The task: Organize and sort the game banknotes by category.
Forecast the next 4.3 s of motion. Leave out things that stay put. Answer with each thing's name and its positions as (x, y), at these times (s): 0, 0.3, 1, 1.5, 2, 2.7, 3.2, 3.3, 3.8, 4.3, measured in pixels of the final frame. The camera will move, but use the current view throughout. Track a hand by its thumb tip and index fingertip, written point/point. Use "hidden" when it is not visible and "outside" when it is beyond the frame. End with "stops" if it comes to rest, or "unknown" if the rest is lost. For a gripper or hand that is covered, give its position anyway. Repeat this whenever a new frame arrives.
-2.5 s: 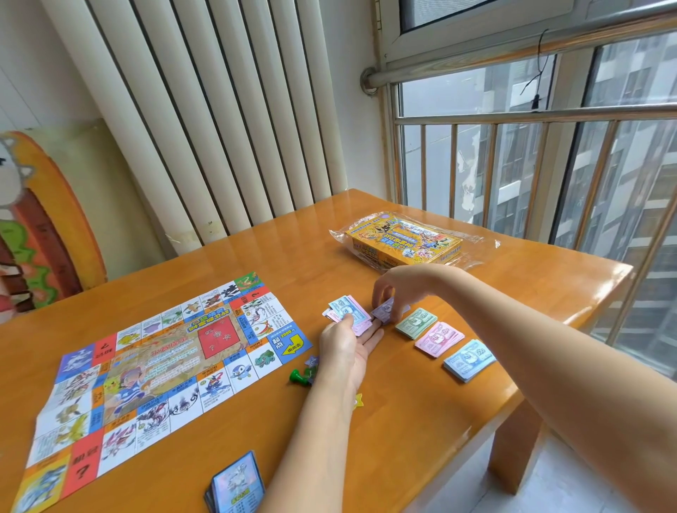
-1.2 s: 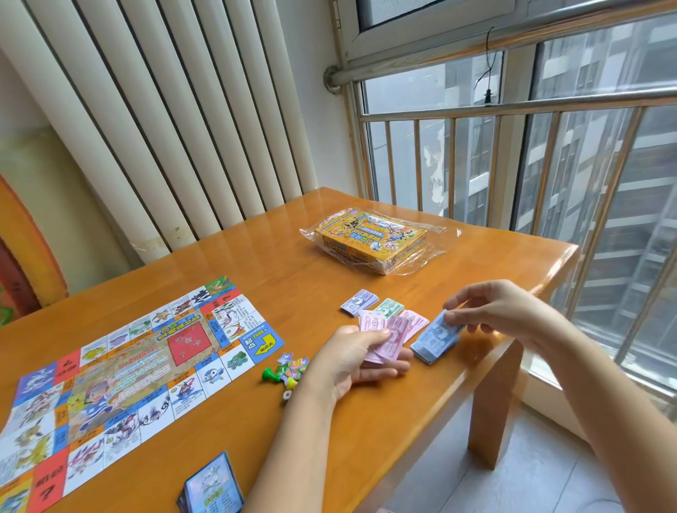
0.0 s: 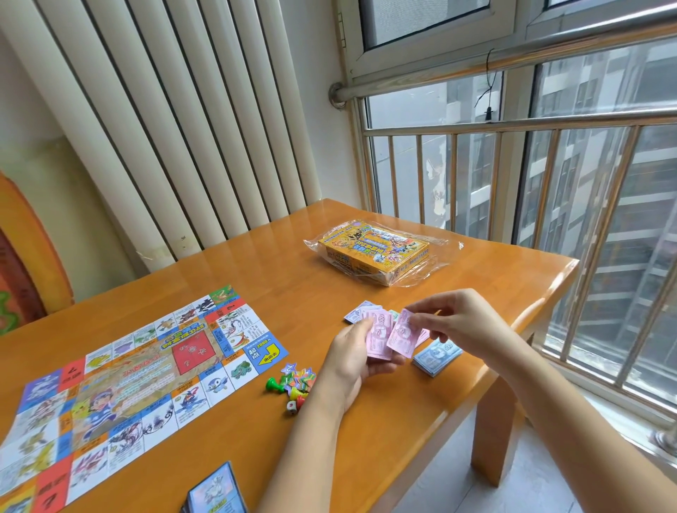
bunch of mixed game banknotes: (378, 331) (368, 328) (369, 316) (368, 318) (352, 314) (313, 325) (318, 328) (320, 329) (348, 325) (361, 344)
pink game banknotes: (404, 332) (415, 315) (401, 330) (401, 328) (392, 334) (350, 361) (348, 361) (345, 363) (404, 314) (406, 336)
left hand: (373, 314)/(395, 329) (374, 325)/(385, 323) (382, 320)/(392, 312) (386, 326)/(392, 317) (377, 318)/(377, 312) (316, 317)/(327, 309) (320, 321)/(332, 314) (324, 321)/(335, 314) (352, 325)/(368, 327) (367, 341)/(382, 343)
right hand: (407, 320)/(402, 316) (422, 298)/(416, 297) (398, 320)/(398, 309) (402, 318)/(401, 312) (400, 327)/(396, 323) (357, 360)/(356, 351) (356, 353)/(350, 345) (354, 357)/(348, 355) (406, 304)/(403, 301) (406, 329)/(406, 325)

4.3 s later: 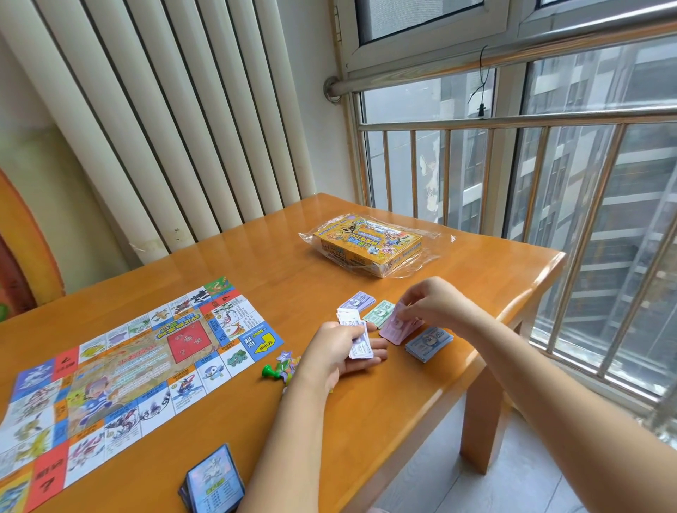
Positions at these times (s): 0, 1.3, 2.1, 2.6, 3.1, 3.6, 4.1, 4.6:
bunch of mixed game banknotes: (355, 331) (355, 306) (348, 309) (287, 307) (297, 314) (307, 316) (322, 310) (321, 310)
purple game banknotes: hidden (380, 320) (391, 319) (341, 318) (329, 338) (355, 280) (357, 302) (356, 304)
left hand: (361, 328)/(376, 331) (377, 321)/(380, 303) (367, 319)/(368, 305) (288, 301)/(298, 291) (296, 311)/(309, 301) (302, 311)/(309, 303) (322, 305)/(339, 293) (318, 304)/(337, 293)
right hand: (399, 318)/(398, 314) (374, 310)/(385, 312) (394, 309)/(381, 294) (355, 317)/(356, 315) (342, 328)/(341, 322) (358, 278)/(361, 275) (364, 297)/(366, 293) (367, 298)/(348, 285)

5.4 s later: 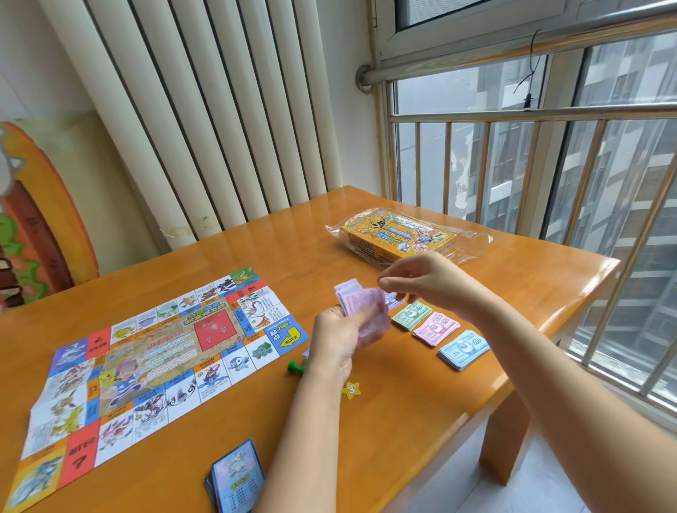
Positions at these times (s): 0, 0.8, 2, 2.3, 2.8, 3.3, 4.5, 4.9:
bunch of mixed game banknotes: (362, 307) (400, 309) (345, 301) (345, 306) (358, 305) (377, 319) (389, 330) (389, 330)
pink game banknotes: hidden (436, 335) (374, 341) (377, 351) (383, 333) (439, 312) (439, 327) (438, 326)
left hand: (380, 301)/(381, 301) (424, 328)/(424, 312) (345, 298)/(361, 293) (344, 304)/(361, 298) (363, 303)/(377, 295) (379, 322)/(400, 314) (390, 334)/(408, 322) (391, 334)/(410, 320)
right hand: (380, 286)/(378, 288) (428, 325)/(432, 319) (388, 341)/(388, 342) (382, 350)/(383, 345) (388, 329)/(384, 327) (441, 309)/(443, 303) (448, 328)/(425, 315) (451, 330)/(426, 316)

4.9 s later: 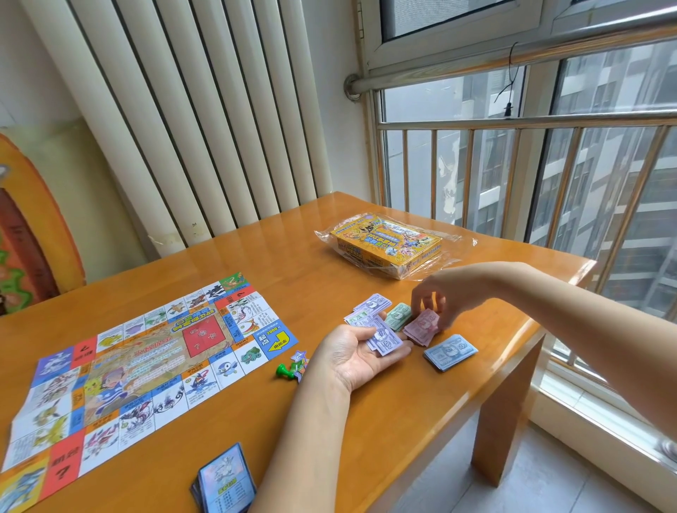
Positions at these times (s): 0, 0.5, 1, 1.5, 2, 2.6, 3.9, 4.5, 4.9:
bunch of mixed game banknotes: (376, 332) (374, 331) (375, 332) (371, 326) (370, 322) (367, 301) (334, 308) (361, 303) (369, 307)
purple game banknotes: hidden hidden hidden hidden hidden (396, 313) (374, 282) (387, 270) (386, 276)
left hand: (378, 336)/(396, 321) (377, 336)/(394, 321) (380, 337)/(397, 322) (375, 330)/(395, 317) (374, 325)/(393, 311) (395, 310)/(395, 301) (331, 296)/(349, 297) (371, 308)/(366, 294) (377, 314)/(376, 297)
right hand: (436, 331)/(412, 318) (427, 339)/(401, 325) (425, 342)/(400, 328) (465, 360)/(438, 332) (461, 364)/(436, 350) (406, 313)/(410, 308) (375, 278)/(377, 280) (390, 268)/(375, 268) (373, 278)/(382, 286)

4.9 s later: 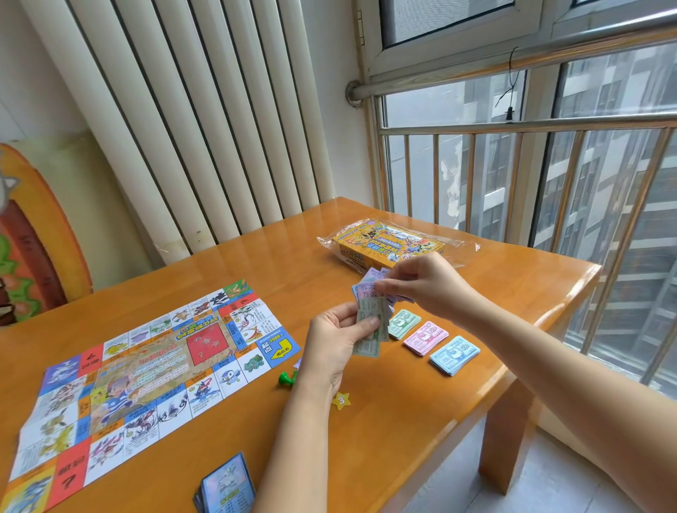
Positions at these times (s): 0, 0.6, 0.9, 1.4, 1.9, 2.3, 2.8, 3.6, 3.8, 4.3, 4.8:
bunch of mixed game banknotes: (370, 315) (338, 311) (313, 317) (321, 318) (338, 319) (342, 313) (324, 304) (357, 306) (358, 308) (345, 308) (325, 298)
purple game banknotes: (387, 283) (379, 289) (356, 330) (355, 321) (375, 309) (376, 312) (373, 309) hidden hidden hidden hidden
green game banknotes: hidden hidden hidden hidden hidden hidden hidden (398, 318) (418, 302) (402, 275) (367, 298)
left hand: (379, 322)/(377, 305) (343, 311)/(345, 308) (317, 314)/(323, 310) (323, 317)/(330, 314) (339, 326)/(345, 322) (343, 320)/(350, 315) (338, 309)/(331, 303) (369, 307)/(377, 303) (365, 308)/(364, 306) (356, 306)/(355, 301) (343, 293)/(351, 279)
right hand: (374, 286)/(384, 294) (382, 292)/(374, 269) (355, 326)/(359, 322) (352, 314)/(356, 312) (373, 305)/(371, 301) (373, 310)/(366, 303) (340, 289)/(351, 294) (394, 305)/(395, 305) (419, 290)/(416, 287) (413, 280)/(416, 281) (370, 300)/(370, 297)

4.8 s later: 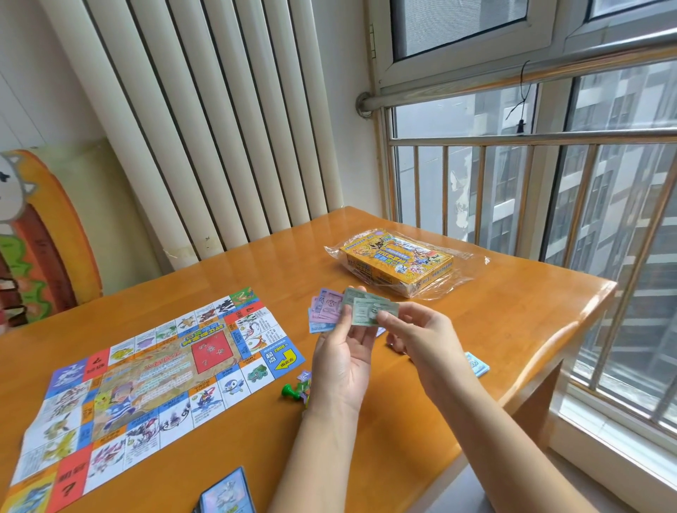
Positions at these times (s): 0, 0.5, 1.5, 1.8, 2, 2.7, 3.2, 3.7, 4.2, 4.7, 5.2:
bunch of mixed game banknotes: (331, 310) (313, 318) (356, 340) (358, 341) (358, 342) (358, 340) (351, 336) (377, 317) stops
green game banknotes: (373, 311) (363, 350) (408, 334) (407, 337) (408, 336) (404, 335) (408, 336) hidden hidden hidden hidden
pink game banknotes: hidden hidden hidden hidden hidden hidden hidden (406, 333) (420, 308) (422, 336) (419, 341)
left hand: (349, 305)/(357, 291) (321, 315)/(329, 302) (366, 342)/(384, 335) (370, 343)/(389, 336) (369, 342)/(388, 336) (373, 343)/(390, 337) (364, 334)/(372, 325) (399, 328)/(402, 327) (387, 327)/(388, 321) (400, 331)/(399, 324) (406, 329)/(402, 323)
right hand: (377, 313)/(377, 310) (372, 355)/(373, 357) (408, 325)/(401, 323) (407, 329)/(397, 322) (419, 330)/(393, 321) (413, 349)/(385, 333) (391, 328)/(380, 316) (399, 322)/(400, 313) (430, 305)/(414, 294) (416, 320)/(406, 312) (406, 327)/(406, 319)

